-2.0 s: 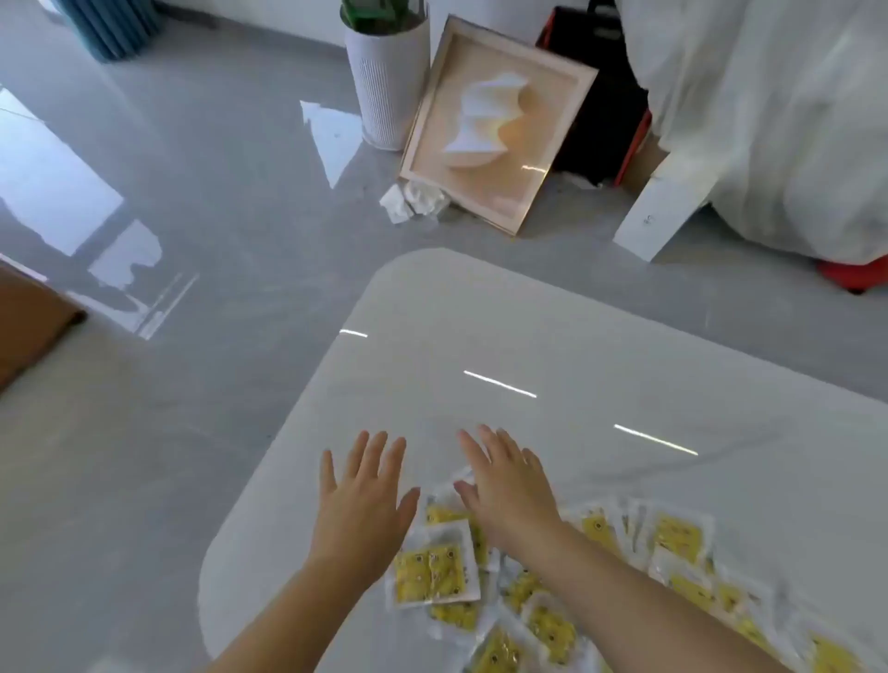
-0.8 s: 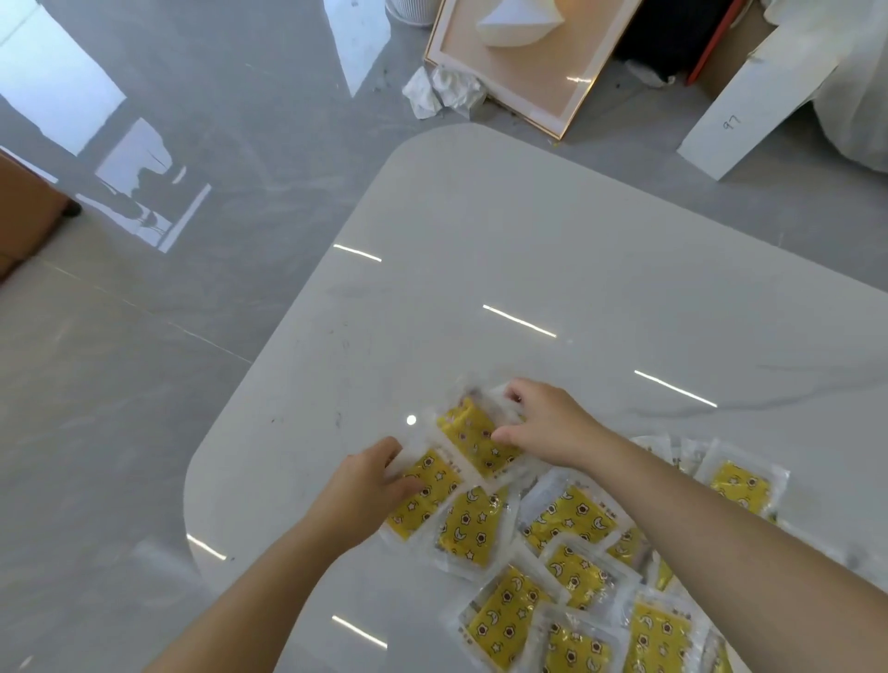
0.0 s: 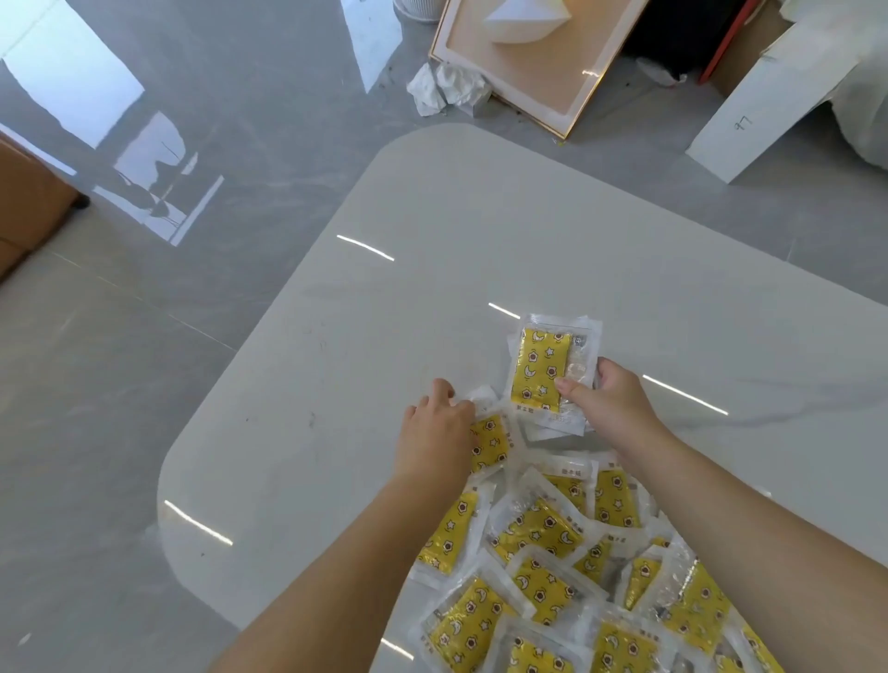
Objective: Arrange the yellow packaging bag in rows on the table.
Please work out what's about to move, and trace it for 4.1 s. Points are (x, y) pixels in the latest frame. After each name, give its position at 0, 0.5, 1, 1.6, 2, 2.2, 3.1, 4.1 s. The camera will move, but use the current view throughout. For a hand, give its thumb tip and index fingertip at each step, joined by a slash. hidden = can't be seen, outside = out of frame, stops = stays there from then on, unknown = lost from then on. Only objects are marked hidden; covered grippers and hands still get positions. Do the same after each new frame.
yellow packaging bags: (484, 441) (458, 394) (469, 197) (524, 219) stops
yellow packaging bags: (542, 369) (549, 338) (550, 218) (612, 256) stops
yellow packaging bags: (447, 529) (447, 529) (447, 529) (447, 529) (447, 529) (437, 516) (537, 544) outside
left hand: (475, 421)/(469, 409) (449, 386)/(422, 395) (461, 184)/(450, 191) (512, 196)/(495, 193) (482, 408)/(478, 382) (463, 536)/(453, 466) (471, 505)/(459, 514) outside
right hand: (557, 374)/(558, 364) (558, 352)/(558, 340) (555, 230)/(567, 224) (642, 264)/(633, 268) (583, 395)/(571, 371) (566, 468)/(545, 447) (541, 576)/(551, 583) outside

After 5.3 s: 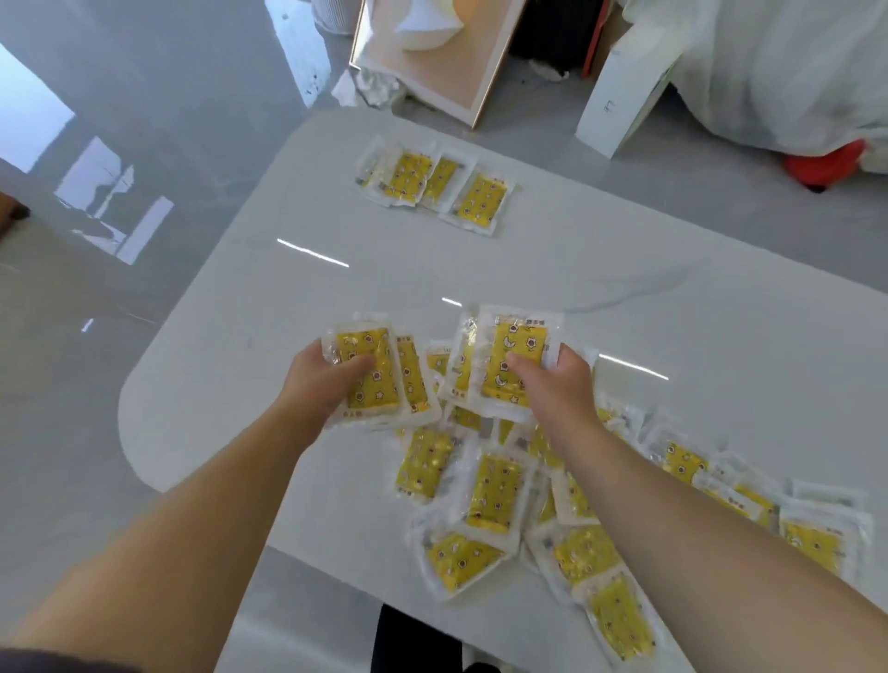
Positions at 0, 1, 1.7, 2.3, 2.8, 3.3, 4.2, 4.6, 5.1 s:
yellow packaging bags: (368, 369) (440, 172) (479, 192) stops
yellow packaging bags: (515, 361) (547, 209) (561, 231) stops
yellow packaging bags: (416, 428) (416, 428) (416, 428) (416, 428) (416, 428) (407, 423) (399, 373) (335, 402) (347, 368)
yellow packaging bags: (425, 461) (425, 461) (425, 461) (425, 461) (425, 461) (425, 461) (425, 461) (417, 477) (431, 388)
yellow packaging bags: hidden (442, 366) (442, 366) (442, 366) (451, 340) (475, 381) (483, 385) (481, 366) (481, 366)
left hand: (374, 360)/(368, 350) (439, 157)/(427, 158) (448, 205)/(439, 187) (431, 366)/(414, 351) (428, 311)/(421, 318) (405, 393)/(397, 376) (385, 326)/(380, 331) (324, 348)/(322, 353) (340, 317)/(331, 321)
right hand: (511, 353)/(516, 352) (545, 209)/(547, 208) (591, 264)/(591, 262) (510, 351)/(497, 349) (454, 359)/(467, 329) (463, 377)/(479, 362) (475, 369)/(475, 370) (426, 449)/(423, 432) (435, 389)/(445, 389)

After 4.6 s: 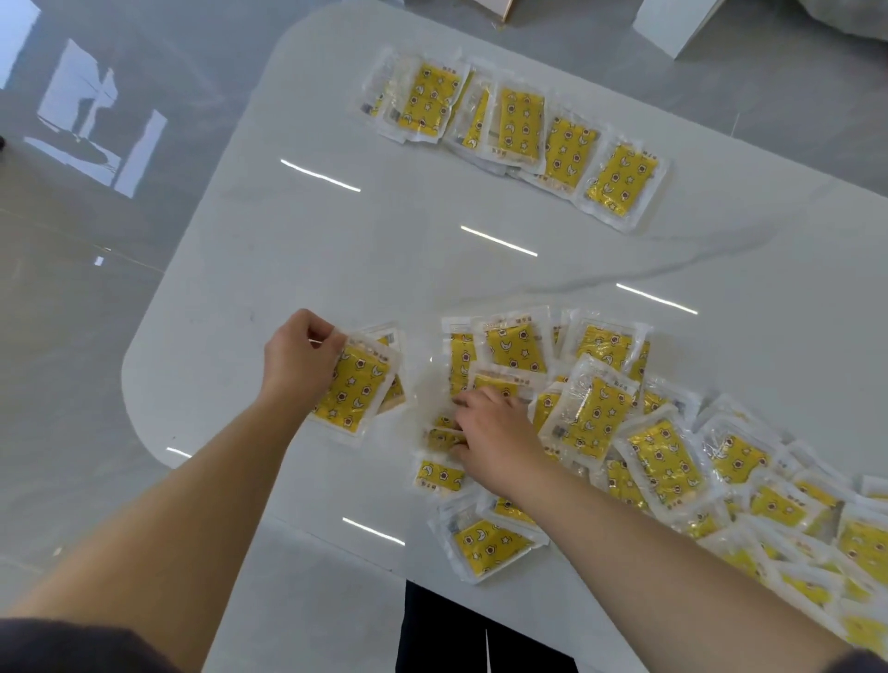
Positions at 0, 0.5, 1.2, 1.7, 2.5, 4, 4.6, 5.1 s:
yellow packaging bags: (351, 384) (362, 351) (551, 217) (589, 163) (656, 189) (595, 170) stops
yellow packaging bags: (443, 461) (460, 379) (675, 172) (686, 124) (720, 215) (736, 210) stops
yellow packaging bags: (513, 347) (513, 347) (513, 347) (513, 347) (513, 347) (509, 344) (495, 328) (557, 352)
yellow packaging bags: (461, 361) (461, 361) (461, 361) (461, 361) (461, 361) (461, 361) (445, 323) (468, 346)
left hand: (336, 328)/(334, 335) (351, 294)/(341, 300) (541, 167)/(535, 161) (597, 105)/(593, 100) (657, 128)/(655, 127) (483, 323)/(475, 327) (464, 296)/(473, 295) (473, 309)/(476, 319)
right hand: (452, 438)/(449, 417) (464, 383)/(477, 385) (676, 175)/(678, 168) (693, 123)/(699, 133) (733, 204)/(748, 227) (535, 362)/(532, 347) (494, 338)/(527, 279) (559, 356)/(553, 346)

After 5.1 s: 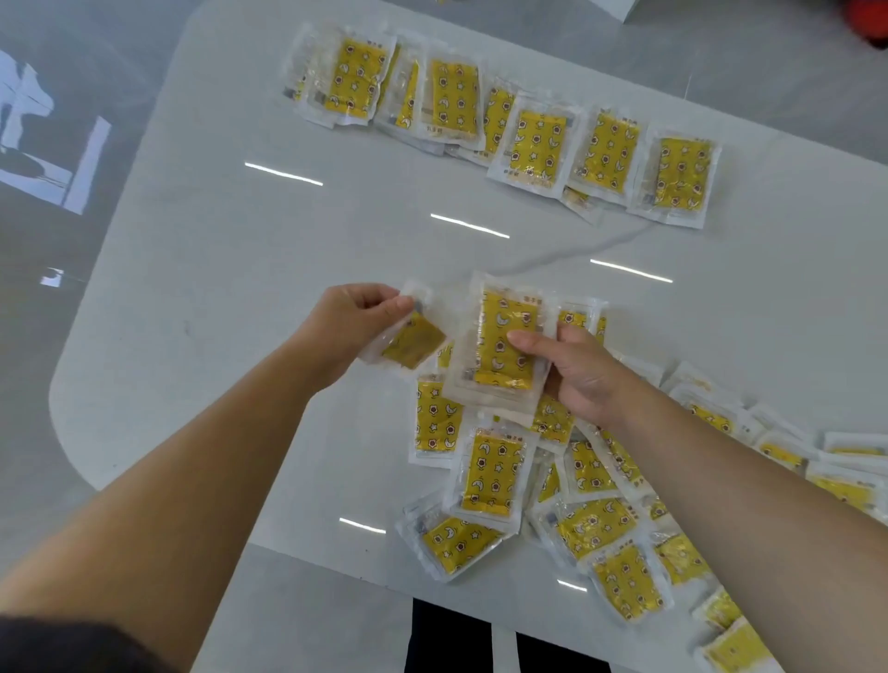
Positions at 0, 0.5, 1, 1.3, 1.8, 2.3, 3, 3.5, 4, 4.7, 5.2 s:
yellow packaging bags: (506, 337) (534, 355) (554, 344) (625, 288) (710, 181) (777, 210) (779, 202) stops
yellow packaging bags: (412, 340) (434, 409) (418, 386) (457, 269) (634, 167) (681, 179) (690, 184) stops
yellow packaging bags: hidden hidden hidden (462, 359) (462, 359) (462, 359) (464, 356) (465, 354) (472, 344) (458, 348) (454, 349)
yellow packaging bags: (556, 401) (556, 401) (556, 401) (556, 401) (556, 401) (556, 401) (556, 401) (558, 397) (550, 397) (568, 358) (571, 343)
left hand: (412, 300)/(416, 311) (441, 366)/(441, 357) (403, 353)/(397, 361) (443, 210)/(438, 222) (637, 112)/(636, 116) (699, 126)/(699, 131) (545, 324)/(550, 304) (469, 395)/(449, 366) (474, 361)/(455, 381) (443, 352)/(436, 348) (436, 349)/(428, 342)
right hand: (507, 342)/(503, 331) (534, 353)/(533, 341) (553, 343)/(552, 330) (634, 290)/(614, 284) (725, 175)/(731, 173) (812, 187)/(796, 192) (726, 324)/(727, 286) (573, 397)/(588, 360) (551, 384)/(595, 355) (580, 335)/(583, 329) (586, 324)/(587, 315)

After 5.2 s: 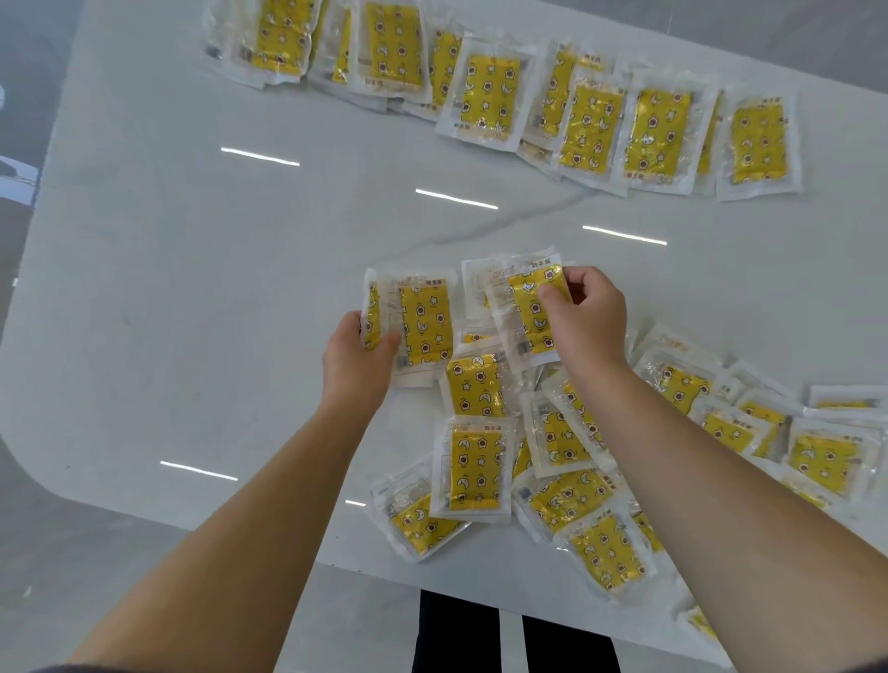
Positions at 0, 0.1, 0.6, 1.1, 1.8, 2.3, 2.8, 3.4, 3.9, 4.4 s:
yellow packaging bags: (418, 323) (419, 322) (424, 324) (415, 319) (613, 182) (717, 143) (736, 149) (694, 183) (699, 191) (752, 167)
yellow packaging bags: (536, 308) (535, 308) (534, 307) (524, 311) (743, 191) (838, 160) (865, 195) outside outside outside
left hand: (392, 324)/(384, 318) (395, 324)/(385, 318) (400, 327)/(390, 317) (393, 322)/(384, 314) (624, 177)/(600, 171) (705, 112)/(696, 139) (746, 139)/(752, 149) (733, 94)/(723, 74) (813, 85)/(813, 96) (813, 229)/(823, 130)
right hand: (548, 287)/(549, 277) (546, 288)/(546, 279) (543, 286)/(543, 278) (530, 286)/(533, 275) (753, 172)/(770, 165) (860, 132)/(869, 126) outside (834, 172)/(835, 148) (814, 180)/(827, 141) (841, 171)/(872, 130)

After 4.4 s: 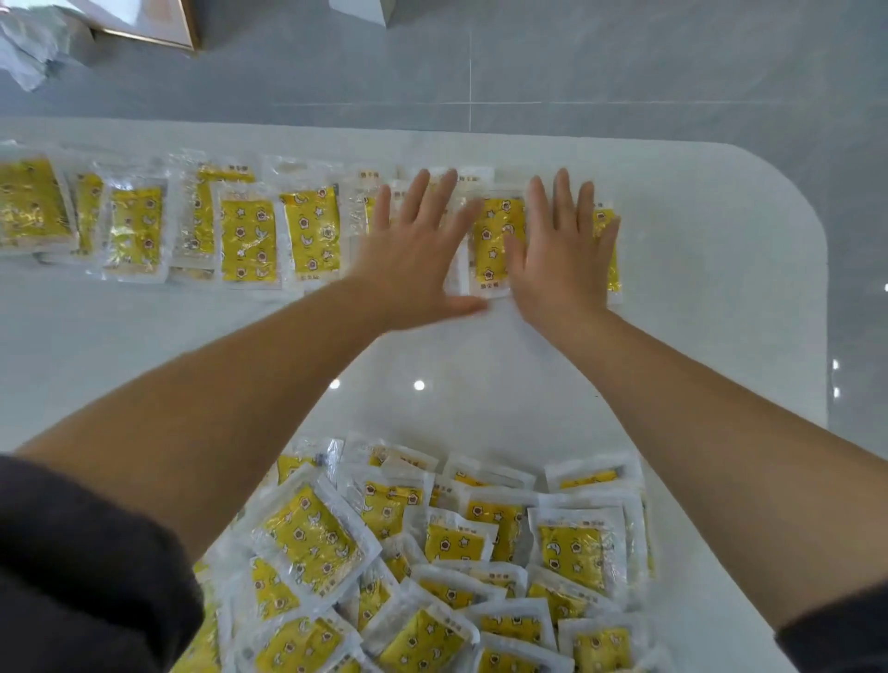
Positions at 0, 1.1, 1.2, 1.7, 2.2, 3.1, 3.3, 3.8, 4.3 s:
yellow packaging bags: (601, 250) (595, 231) stops
yellow packaging bags: (198, 641) (198, 641) (198, 641) (189, 620) (165, 612) (61, 525) (29, 532) (18, 537) (1, 419)
yellow packaging bags: (150, 547) (150, 547) (150, 547) (150, 547) (150, 547) (150, 547) (161, 564) (125, 548) (201, 394)
left hand: (489, 300)/(473, 195) (142, 613)/(109, 573) (137, 631)/(93, 589) (163, 641)/(125, 656) (112, 642)/(98, 661) (47, 582)/(22, 602) (35, 579)/(3, 602) (19, 585)/outside outside
right hand: (513, 230)/(537, 180) (199, 595)/(207, 555) (187, 613)/(192, 571) (182, 638)/(200, 596) outside/(212, 625) (120, 609)/(132, 640) (165, 573)/(175, 591) (137, 553)/(132, 573) (204, 402)/(206, 419)

